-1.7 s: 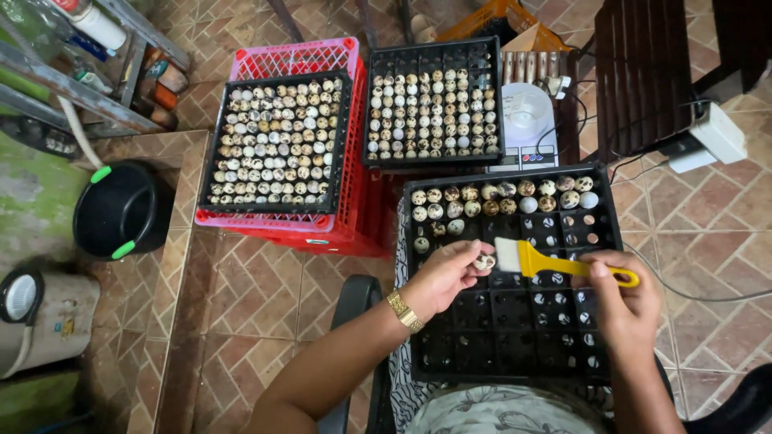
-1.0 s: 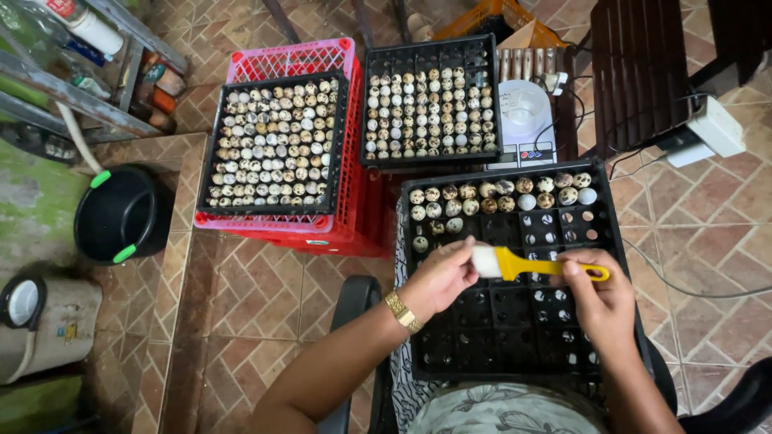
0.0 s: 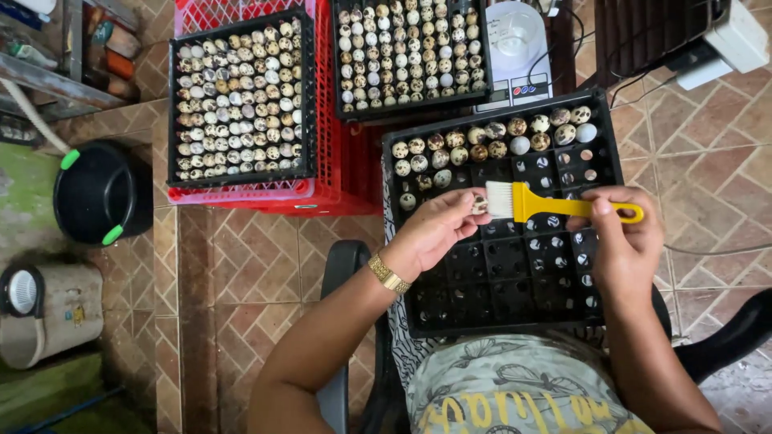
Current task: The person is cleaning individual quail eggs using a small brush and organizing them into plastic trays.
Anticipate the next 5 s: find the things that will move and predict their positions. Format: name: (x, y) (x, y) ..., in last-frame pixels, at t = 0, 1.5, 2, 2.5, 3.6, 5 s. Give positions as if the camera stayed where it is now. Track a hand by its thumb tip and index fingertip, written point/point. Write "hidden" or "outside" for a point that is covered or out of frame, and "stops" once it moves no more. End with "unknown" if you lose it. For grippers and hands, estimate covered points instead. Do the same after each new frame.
yellow brush with white bristles: (555, 206) (560, 198) (549, 207) (555, 209) (564, 202) (539, 217)
right hand: (600, 201)/(598, 201) (609, 192)/(607, 191) (595, 202)/(590, 197) (602, 205)/(595, 200) (621, 205)/(613, 198) (583, 214)/(576, 209)

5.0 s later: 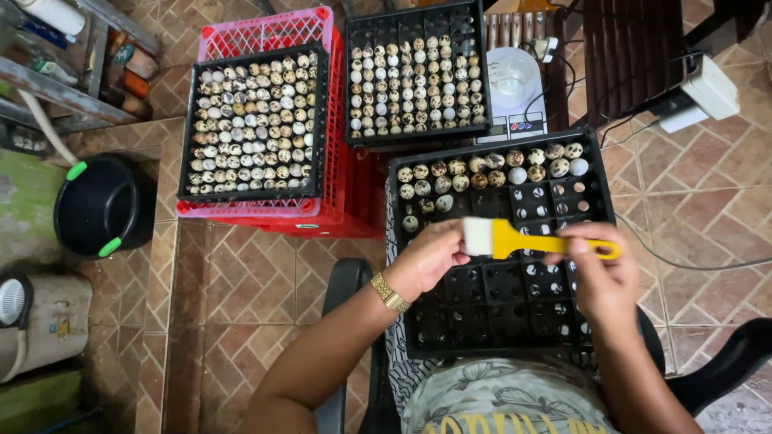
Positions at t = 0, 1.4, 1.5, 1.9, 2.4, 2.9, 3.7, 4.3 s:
yellow brush with white bristles: (533, 242) (562, 224) (560, 227) (551, 230) (554, 232) (536, 229) (559, 217) (542, 229)
left hand: (471, 228)/(483, 229) (474, 228)/(487, 219) (476, 230)/(488, 223) (472, 215)/(486, 223) (468, 214)/(482, 227) (465, 210)/(479, 222) (472, 225)/(480, 217) (463, 212)/(473, 217)
right hand: (574, 241)/(568, 236) (602, 224)/(601, 219) (605, 231)/(603, 226) (591, 229)/(587, 225) (594, 228)/(591, 226) (574, 226)/(573, 224) (596, 229)/(589, 218) (582, 245)/(579, 236)

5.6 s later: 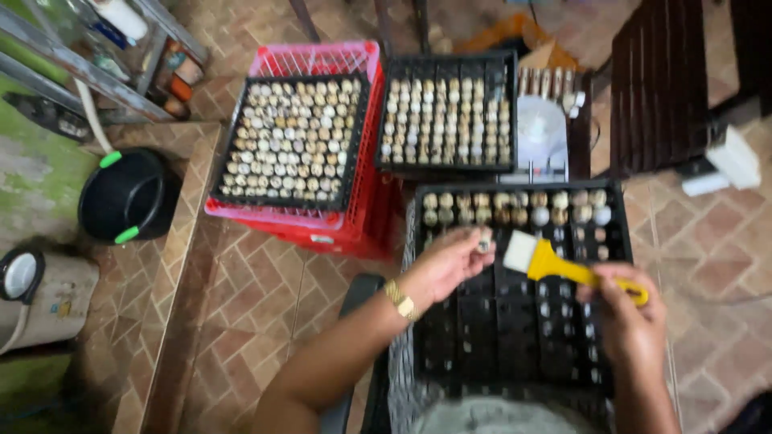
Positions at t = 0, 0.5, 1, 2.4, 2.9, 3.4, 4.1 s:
yellow brush with white bristles: (569, 270) (586, 263) (576, 272) (559, 289) (569, 291) (583, 280) (585, 291)
speckled quail egg: (484, 244) (496, 264) (498, 260) hidden (501, 264) (496, 250) (501, 255)
left hand: (480, 235)/(490, 234) (501, 260)/(504, 255) (492, 250)/(505, 259) (499, 285)/(522, 247) (504, 263)/(513, 252) (494, 236)/(508, 234) (501, 252)/(506, 246)
right hand: (607, 279)/(603, 271) (626, 280)/(624, 270) (619, 284)/(613, 273) (598, 292)/(587, 285) (606, 295)/(596, 289) (619, 290)/(618, 280) (623, 301)/(612, 294)

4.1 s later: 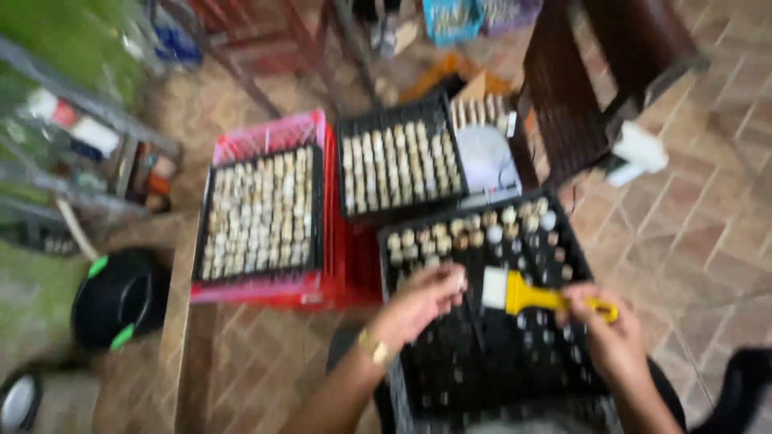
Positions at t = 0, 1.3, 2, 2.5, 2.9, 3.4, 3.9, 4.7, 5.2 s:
yellow brush with white bristles: (543, 298) (517, 291) (496, 282) (521, 281) (501, 291) (515, 289) (510, 281) (514, 266) (509, 271)
speckled quail egg: (458, 282) (458, 283) (448, 277) (441, 272) hidden hidden hidden (435, 266) (440, 271)
left hand: (456, 280)/(462, 272) (450, 270)/(467, 281) (434, 259)/(457, 262) (438, 264)/(447, 257) (451, 271)/(455, 267) (448, 269)/(457, 272) (448, 266)/(457, 262) (425, 253)/(447, 254) (433, 264)/(438, 254)
right hand: (577, 300)/(567, 295) (548, 293)/(542, 286) (526, 285)/(524, 277) (554, 285)/(550, 277) (537, 291)/(529, 282) (553, 290)/(543, 277) (547, 280)/(538, 271) (550, 263)/(542, 256) (541, 265)/(532, 259)

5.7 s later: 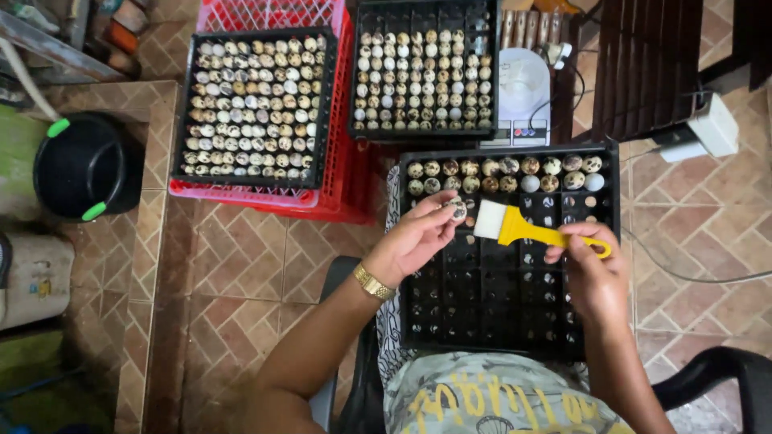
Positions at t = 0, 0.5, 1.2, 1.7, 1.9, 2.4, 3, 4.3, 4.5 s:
yellow brush with white bristles: (537, 233) (525, 235) (534, 228) (530, 247) (538, 245) (546, 242) (519, 261) (528, 257) (528, 253)
speckled quail egg: (457, 211) (450, 212) (466, 226) (475, 244) (479, 236) (473, 221) (504, 105) (479, 49) (479, 48)
left hand: (450, 210)/(454, 193) (447, 203)/(451, 194) (470, 227)/(465, 198) (479, 252)/(488, 190) (483, 244)/(482, 182) (474, 224)/(479, 207) (505, 102)/(495, 118) (484, 48)/(486, 44) (481, 46)/(487, 44)
right hand: (577, 237)/(568, 226) (563, 237)/(555, 227) (571, 233)/(563, 222) (565, 245)/(552, 240) (574, 243)/(563, 237) (587, 246)/(577, 237) (546, 266)/(538, 260) (562, 263)/(553, 253) (561, 259)/(553, 249)

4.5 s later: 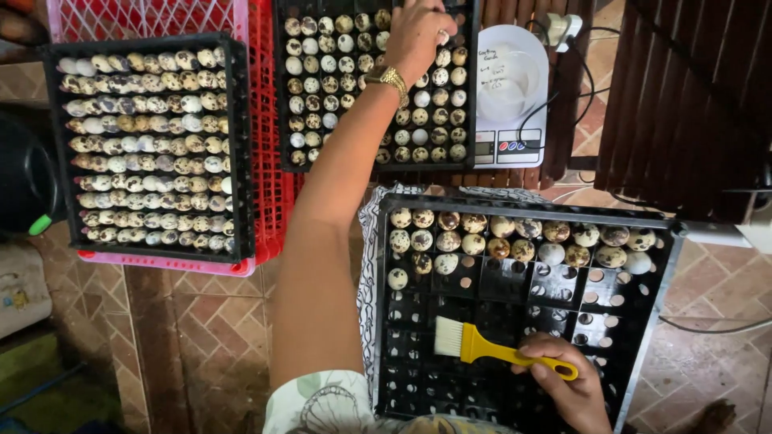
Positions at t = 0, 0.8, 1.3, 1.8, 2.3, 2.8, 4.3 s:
yellow brush with white bristles: (497, 351) (481, 357) (471, 366) (460, 372) (457, 379) (463, 370) (456, 357)
pale speckled quail egg: (446, 263) (446, 263) (446, 263) (446, 263) (446, 263) (412, 262) (411, 312)
left hand: (446, 33)/(452, 31) (398, 211)/(409, 215) (380, 214)/(385, 193) (356, 253)/(359, 231) (396, 300)/(395, 297) (406, 299)/(399, 288) (402, 319)/(411, 351)
right hand: (536, 364)/(526, 350) (512, 368)/(505, 355) (503, 376)/(494, 359) (490, 390)/(483, 365) (476, 407)/(473, 375) (481, 391)/(476, 366) (484, 381)/(465, 351)

